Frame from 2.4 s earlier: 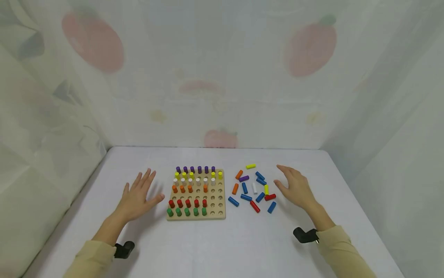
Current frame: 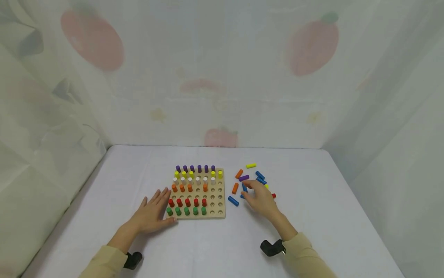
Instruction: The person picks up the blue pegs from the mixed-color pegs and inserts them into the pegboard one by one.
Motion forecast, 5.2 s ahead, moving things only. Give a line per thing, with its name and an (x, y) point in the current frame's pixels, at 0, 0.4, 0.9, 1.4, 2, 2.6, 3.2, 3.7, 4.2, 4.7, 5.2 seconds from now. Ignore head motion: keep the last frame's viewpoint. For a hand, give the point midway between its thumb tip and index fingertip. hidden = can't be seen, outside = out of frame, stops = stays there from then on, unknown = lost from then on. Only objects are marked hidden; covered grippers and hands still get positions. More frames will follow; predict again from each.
blue peg: (233, 201) (233, 201) (233, 201) (232, 199) (234, 199) (233, 200) (232, 198) (230, 193) (226, 189) (221, 185) (214, 181)
right hand: (237, 189) (233, 191) (230, 194) (226, 197) (225, 200) (225, 201) (224, 198) (221, 194) (218, 190) (214, 186) (206, 183)

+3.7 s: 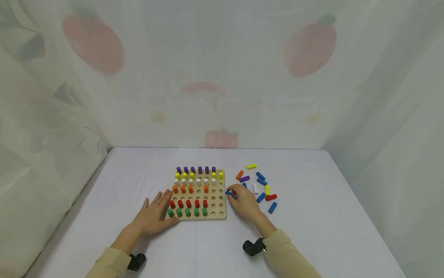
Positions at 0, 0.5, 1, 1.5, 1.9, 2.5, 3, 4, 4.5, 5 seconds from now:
blue peg: (230, 194) (226, 190) (222, 186) (214, 182) (208, 182) (198, 185) (189, 187) (177, 189) (175, 191) (175, 193)
right hand: (222, 195) (219, 191) (215, 187) (207, 184) (202, 184) (190, 188) (181, 188) (170, 190) (167, 192) (167, 194)

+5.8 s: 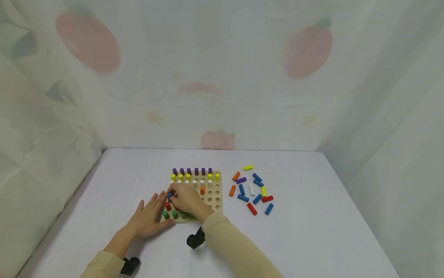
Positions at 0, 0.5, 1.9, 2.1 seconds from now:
right hand: (163, 196) (162, 197) (168, 187) (172, 184)

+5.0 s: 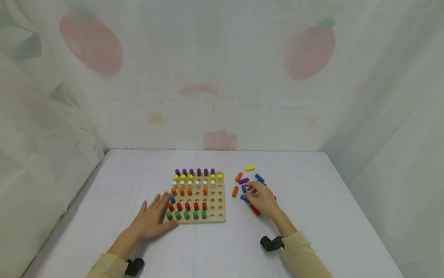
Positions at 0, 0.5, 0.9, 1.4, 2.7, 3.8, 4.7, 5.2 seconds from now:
blue peg: (244, 198) (244, 198) (245, 198) (245, 199) (241, 190) (229, 187) (218, 187) (208, 188)
right hand: (240, 191) (239, 197) (238, 199) (238, 201) (233, 191) (222, 188) (212, 188) (201, 191)

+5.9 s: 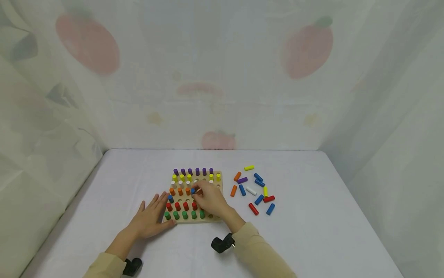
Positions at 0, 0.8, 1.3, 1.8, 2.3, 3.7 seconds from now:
blue peg: (194, 191) (183, 192) (180, 194) (179, 196) stops
right hand: (186, 193) (176, 193) (173, 194) (172, 196) stops

